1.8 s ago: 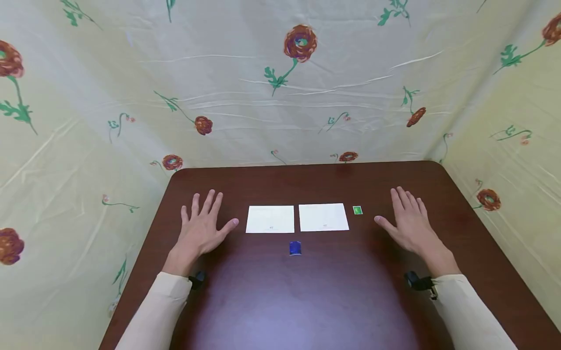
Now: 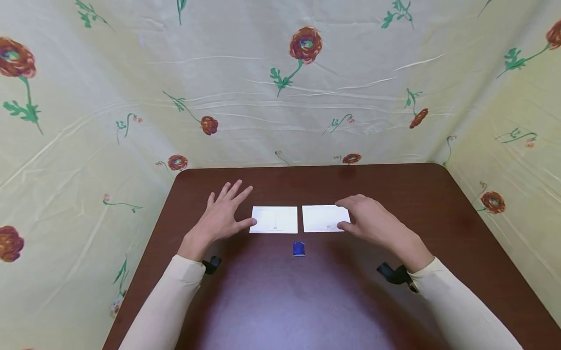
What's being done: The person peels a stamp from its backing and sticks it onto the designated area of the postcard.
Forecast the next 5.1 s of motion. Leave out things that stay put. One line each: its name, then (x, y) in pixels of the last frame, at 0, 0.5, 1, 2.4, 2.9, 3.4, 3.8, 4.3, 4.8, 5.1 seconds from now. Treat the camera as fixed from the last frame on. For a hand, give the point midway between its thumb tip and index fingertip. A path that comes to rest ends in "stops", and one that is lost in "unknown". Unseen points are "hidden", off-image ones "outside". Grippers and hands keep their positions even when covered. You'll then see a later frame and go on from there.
right hand: (329, 216) (312, 226) (304, 232) (293, 247) (293, 247) (295, 248) (297, 246) (296, 241) (295, 237) (293, 235)

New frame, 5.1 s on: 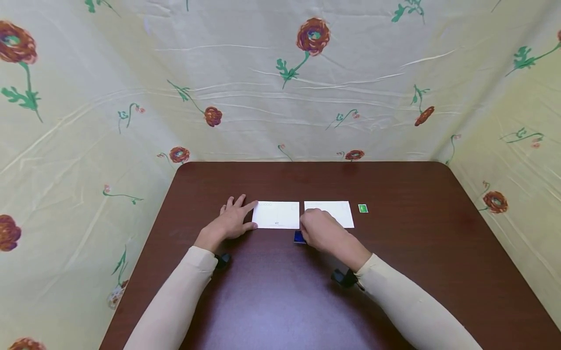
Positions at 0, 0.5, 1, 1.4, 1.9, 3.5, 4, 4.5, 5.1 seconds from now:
blue stamp: (300, 237) (298, 234) (295, 232) (292, 229) (291, 225) (288, 224) (287, 221) stops
left hand: (249, 213) (250, 212) (248, 209) (247, 207) (258, 208) (278, 221) (276, 219) (276, 218) (272, 217)
right hand: (295, 230) (294, 226) (292, 223) (289, 222) (287, 217) (284, 217) (288, 216) (285, 219) (283, 217)

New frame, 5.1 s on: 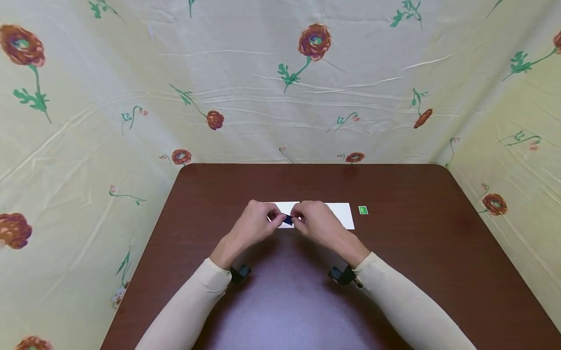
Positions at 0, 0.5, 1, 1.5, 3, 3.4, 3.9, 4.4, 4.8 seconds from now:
small white backing paper: hidden hidden hidden hidden (290, 219) (291, 219) (294, 218) (294, 232) (290, 244)
right hand: (285, 218) (282, 222) (281, 221) (281, 222) (284, 220) (286, 219) (293, 218) (294, 230) (288, 241)

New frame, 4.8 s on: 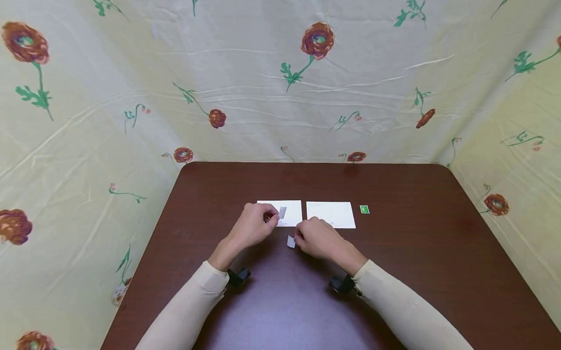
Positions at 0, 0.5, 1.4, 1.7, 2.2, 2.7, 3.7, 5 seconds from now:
blue stamp: (282, 212) (282, 214) (281, 216) (281, 216) (282, 216) (285, 220) (289, 222) (294, 197)
left hand: (269, 218) (269, 219) (268, 220) (268, 221) (269, 221) (274, 225) (276, 223) (281, 194)
right hand: (290, 239) (287, 246) (287, 245) (287, 242) (287, 232) (283, 225) (285, 223) (292, 195)

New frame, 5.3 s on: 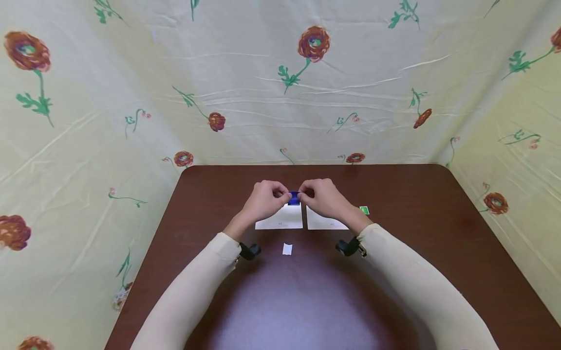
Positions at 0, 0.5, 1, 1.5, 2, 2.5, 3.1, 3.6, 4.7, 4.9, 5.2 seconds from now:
left hand: (281, 196) (283, 195) (285, 200) (284, 203) (284, 204) (284, 205) (283, 205) (282, 203) (284, 207) stops

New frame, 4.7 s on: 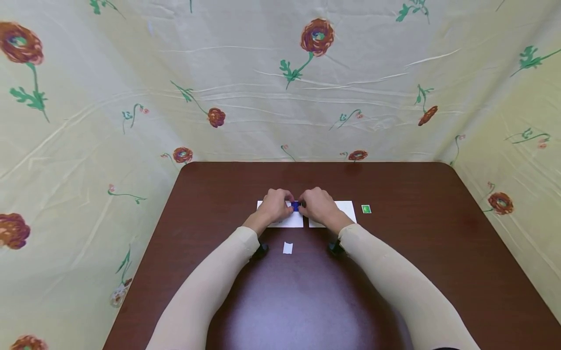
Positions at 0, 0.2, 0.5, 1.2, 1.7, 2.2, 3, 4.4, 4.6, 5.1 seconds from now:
white postcard: (338, 211) (338, 211) (338, 211) (338, 211) (338, 211) (328, 222) (332, 217) stops
left hand: (284, 205) (284, 205) (284, 205) (283, 205) (282, 204) (279, 200) (288, 194) (312, 207) (313, 209) (313, 212)
right hand: (291, 206) (291, 207) (291, 206) (292, 207) (292, 205) (301, 201) (321, 191) (353, 194) (356, 196) (357, 203)

